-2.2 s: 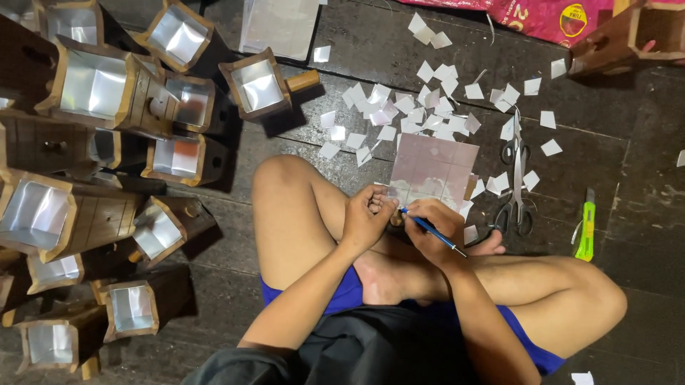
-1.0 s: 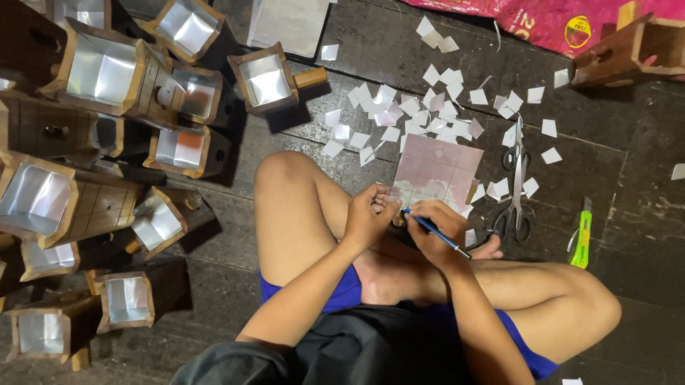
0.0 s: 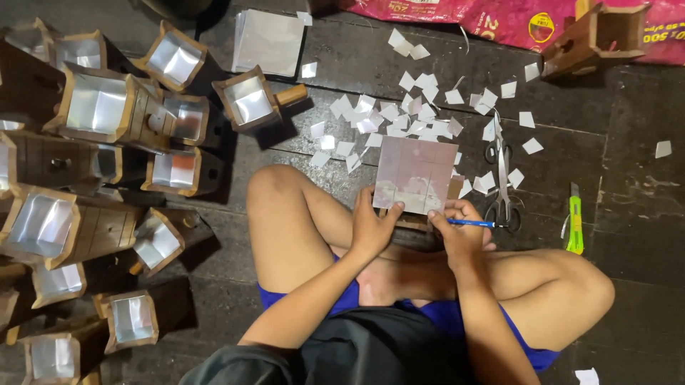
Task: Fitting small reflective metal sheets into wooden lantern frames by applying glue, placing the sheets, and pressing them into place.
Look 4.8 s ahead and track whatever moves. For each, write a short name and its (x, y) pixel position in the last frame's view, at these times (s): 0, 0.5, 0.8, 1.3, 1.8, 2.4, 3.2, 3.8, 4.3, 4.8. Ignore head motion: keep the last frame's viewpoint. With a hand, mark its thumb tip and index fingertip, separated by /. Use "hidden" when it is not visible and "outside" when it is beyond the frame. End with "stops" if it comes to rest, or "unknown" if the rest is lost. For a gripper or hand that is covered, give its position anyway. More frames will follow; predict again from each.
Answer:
square reflective metal sheet with grid lines: (414, 176) (445, 187) (450, 201) (436, 215) (411, 232) (402, 247) stops
blue pen: (473, 224) (537, 222) (535, 219) (521, 225) (494, 226) (480, 225) (473, 226) (472, 246) (464, 237) (463, 235)
left hand: (403, 207)/(382, 192) (411, 194)/(409, 172) (416, 198)/(420, 178) (409, 205)/(413, 174) (383, 210)/(376, 196) (379, 218)/(373, 205) (377, 214)/(374, 210) stops
right hand: (432, 214)/(442, 205) (497, 193)/(497, 194) (490, 197)/(490, 193) (470, 214)/(475, 195) (445, 228)/(460, 198) (434, 232)/(436, 215) (430, 231)/(431, 213) (433, 222)/(441, 222) (427, 223)/(434, 226) (426, 221)/(431, 224)

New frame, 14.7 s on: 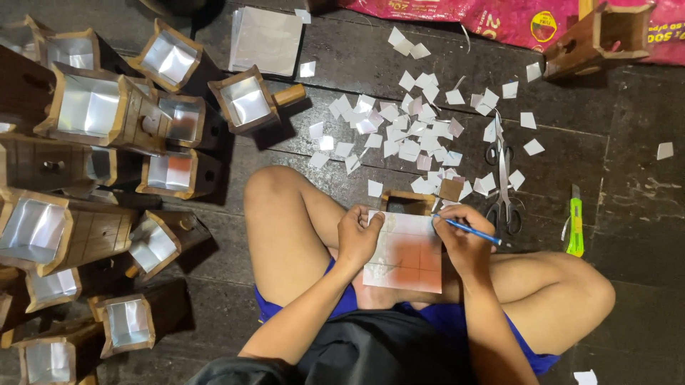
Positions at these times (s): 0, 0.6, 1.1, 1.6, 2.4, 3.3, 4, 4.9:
square reflective metal sheet with grid lines: (404, 251) (402, 251) (403, 249) (403, 250) (403, 249) (404, 249) (425, 198) (418, 182)
blue pen: (469, 229) (422, 226) (422, 223) (422, 222) (423, 223) (425, 219) (487, 237) (474, 221)
left hand: (379, 214)/(376, 216) (380, 213)/(377, 214) (380, 212)/(378, 212) (380, 212)/(377, 212) (381, 212)/(378, 213) (380, 212)/(378, 212) (392, 195)/(378, 168) (385, 208)/(379, 196)
right hand: (435, 218)/(439, 218) (396, 215)/(395, 217) (393, 215)/(394, 215) (391, 216)/(393, 216) (393, 217)/(394, 217) (396, 212)/(399, 213) (434, 224)/(439, 233) (436, 212)/(440, 202)

